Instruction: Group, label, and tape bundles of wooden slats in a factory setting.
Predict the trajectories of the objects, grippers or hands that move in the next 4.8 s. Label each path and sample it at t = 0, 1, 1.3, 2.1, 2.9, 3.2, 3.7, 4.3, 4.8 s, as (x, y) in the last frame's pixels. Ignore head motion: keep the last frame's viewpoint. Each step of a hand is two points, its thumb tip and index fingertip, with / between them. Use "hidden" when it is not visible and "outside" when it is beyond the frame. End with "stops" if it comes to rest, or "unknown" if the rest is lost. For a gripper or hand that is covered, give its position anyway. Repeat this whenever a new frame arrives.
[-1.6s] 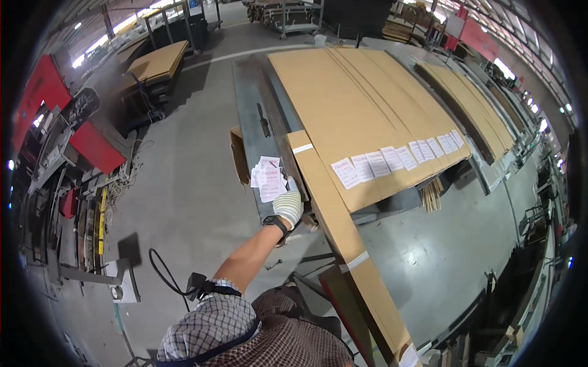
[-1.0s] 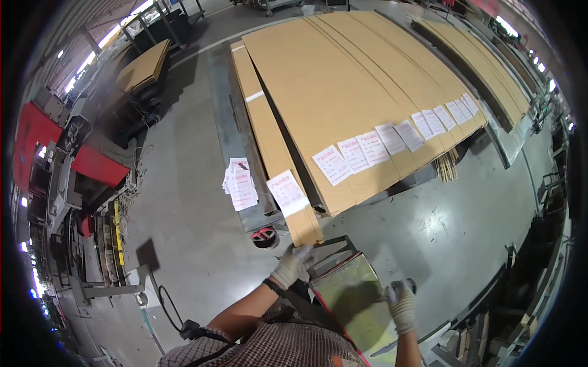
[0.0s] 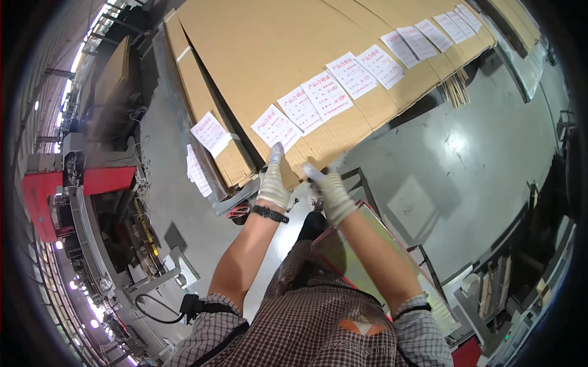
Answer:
taped bundle of tan slats: (234, 87) (279, 156) (279, 156) (275, 155) (301, 177) (296, 176) (348, 187) (307, 186) (311, 191)
thin white tape roll with blue core: hidden (324, 250) (364, 178) (310, 225) (348, 185) (330, 243) (348, 182) (312, 219) (346, 192)
left hand: (277, 144)/(286, 143) (317, 272)/(313, 268) (308, 228)/(308, 227) (319, 228)/(312, 215) (317, 209)/(312, 195) (307, 256)/(305, 245) (345, 210)/(342, 193) (308, 217)/(311, 209) (335, 231)/(320, 206)
right hand: (309, 165)/(313, 162) (316, 282)/(294, 266) (356, 195)/(362, 190) (308, 254)/(297, 233) (335, 205)/(349, 200) (320, 253)/(308, 242) (344, 197)/(349, 187) (312, 242)/(303, 229) (343, 216)/(333, 203)

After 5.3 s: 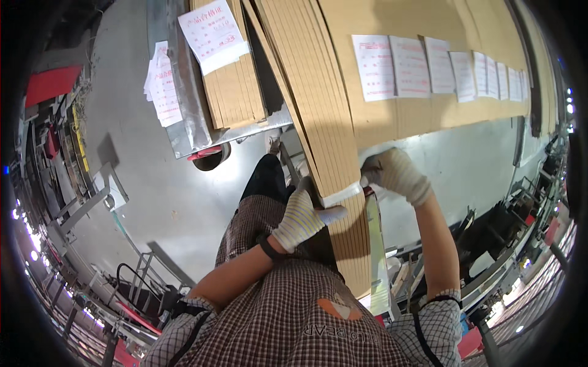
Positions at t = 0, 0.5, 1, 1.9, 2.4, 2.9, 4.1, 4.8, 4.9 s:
taped bundle of tan slats: (333, 161) (332, 158) (342, 157) (324, 174) (337, 182) (350, 180) (339, 173) stops
thin white tape roll with blue core: (371, 167) (363, 154) (372, 165) (322, 208) (377, 165) hidden (210, 219) (169, 39) (169, 39)
left hand: (343, 210)/(325, 179) (338, 186)/(324, 162) (322, 177)/(323, 167) (311, 201)/(312, 191) (345, 207)/(334, 172) (363, 204)/(355, 169) (222, 223)/(223, 218) (188, 125)/(192, 120) (199, 156)/(202, 152)
right hand: (361, 176)/(364, 174) (352, 155)/(357, 154) (363, 168)/(358, 162) (315, 228)/(351, 194) (367, 179)/(366, 170) (402, 174)/(405, 172) (303, 130)/(303, 120) (332, 76)/(339, 69) (330, 76)/(338, 70)

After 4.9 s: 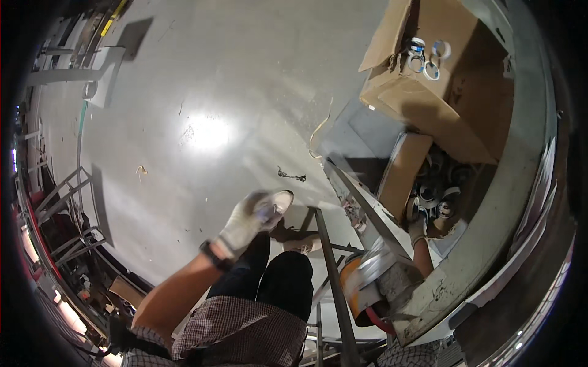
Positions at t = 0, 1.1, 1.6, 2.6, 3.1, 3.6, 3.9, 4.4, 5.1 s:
left hand: (275, 207)/(275, 195) outside unknown
right hand: (423, 203)/(430, 201) outside unknown

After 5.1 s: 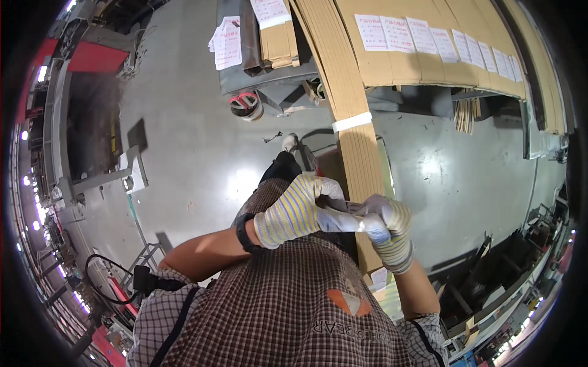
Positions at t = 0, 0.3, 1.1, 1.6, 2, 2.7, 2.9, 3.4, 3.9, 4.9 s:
taped bundle of tan slats: (352, 117) (351, 117) (357, 140) (350, 137) (350, 137) (350, 137) (350, 137) (350, 130) (344, 121) (354, 139)
white tape roll with blue core: (369, 218) (390, 126) (379, 104) (396, 108) (364, 118) (385, 122) (374, 116) (374, 116) (374, 116) (375, 138)
left hand: (352, 223)/(344, 212) (326, 117)/(314, 101) (348, 108)/(330, 101) (327, 134)/(306, 109) (358, 143)/(344, 123) (333, 155)/(330, 156) (325, 153)/(323, 155) (299, 149)/(302, 145) (346, 144)/(352, 136) (353, 116)/(350, 112)
right hand: (358, 218)/(366, 213) (383, 123)/(387, 111) (355, 113)/(362, 111) (383, 121)/(394, 102) (354, 152)/(358, 121) (382, 123)/(385, 115) (344, 178)/(382, 139) (327, 156)/(376, 124) (319, 158)/(370, 132) (373, 135)/(376, 134)

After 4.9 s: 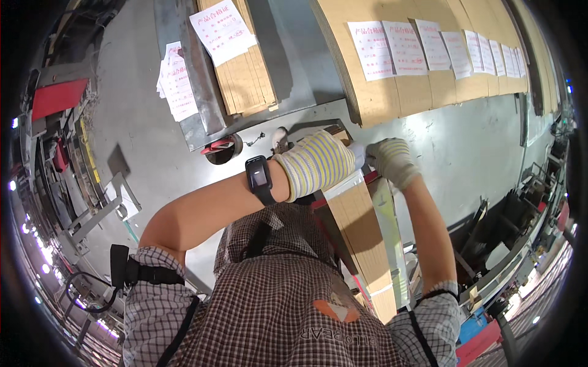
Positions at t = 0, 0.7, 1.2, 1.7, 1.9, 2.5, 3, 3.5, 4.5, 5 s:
taped bundle of tan slats: (358, 225) (350, 249) (340, 342) (262, 289) (245, 275) (189, 235) outside outside stops
bundle of tan slats with label: (366, 44) (366, 44) (366, 44) (366, 44) (366, 44) (366, 44) (366, 44) (366, 44) outside (345, 58)
white tape roll with blue core: (369, 158) hidden hidden (293, 264) (281, 250) hidden hidden hidden hidden (412, 146)
left hand: (349, 163)/(344, 155) (339, 281)/(353, 266) (297, 311)/(313, 284) (268, 274)/(269, 245) (236, 266)/(243, 253) (147, 201)/(163, 178) outside (337, 35)/outside (327, 85)/(294, 53) (363, 130)/(349, 123)
right hand: (367, 158)/(370, 154) (379, 324)/(383, 325) (356, 343)/(383, 330) (267, 280)/(276, 265) (250, 273)/(264, 253) (334, 290)/(336, 267) (293, 192)/(306, 177) (397, 199)/(395, 202) (364, 110)/(354, 107) (386, 176)/(388, 154)

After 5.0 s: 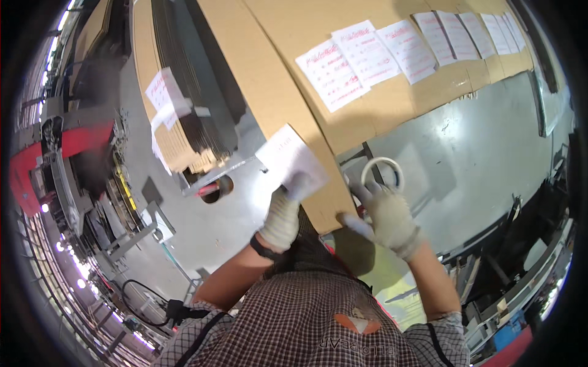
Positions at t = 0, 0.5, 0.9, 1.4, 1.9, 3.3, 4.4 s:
bundle of tan slats with label: (271, 106) (305, 125) (305, 125) (308, 120) (297, 109) (293, 118) (311, 117)
white tape roll with blue core: (382, 177) (345, 257) (388, 174) (333, 195) (288, 210) hidden (382, 179)
left hand: (305, 173)/(307, 160) (330, 283)/(324, 269) (329, 204)/(327, 203) (314, 196)/(319, 189) (298, 213)/(302, 202) (340, 188)/(355, 178) (333, 223)/(324, 202)
right hand: (343, 215)/(356, 187) (329, 294)/(313, 279) (374, 188)/(378, 179) (335, 222)/(367, 181) (324, 226)/(373, 190) (318, 220)/(364, 195) (366, 183)/(368, 174)

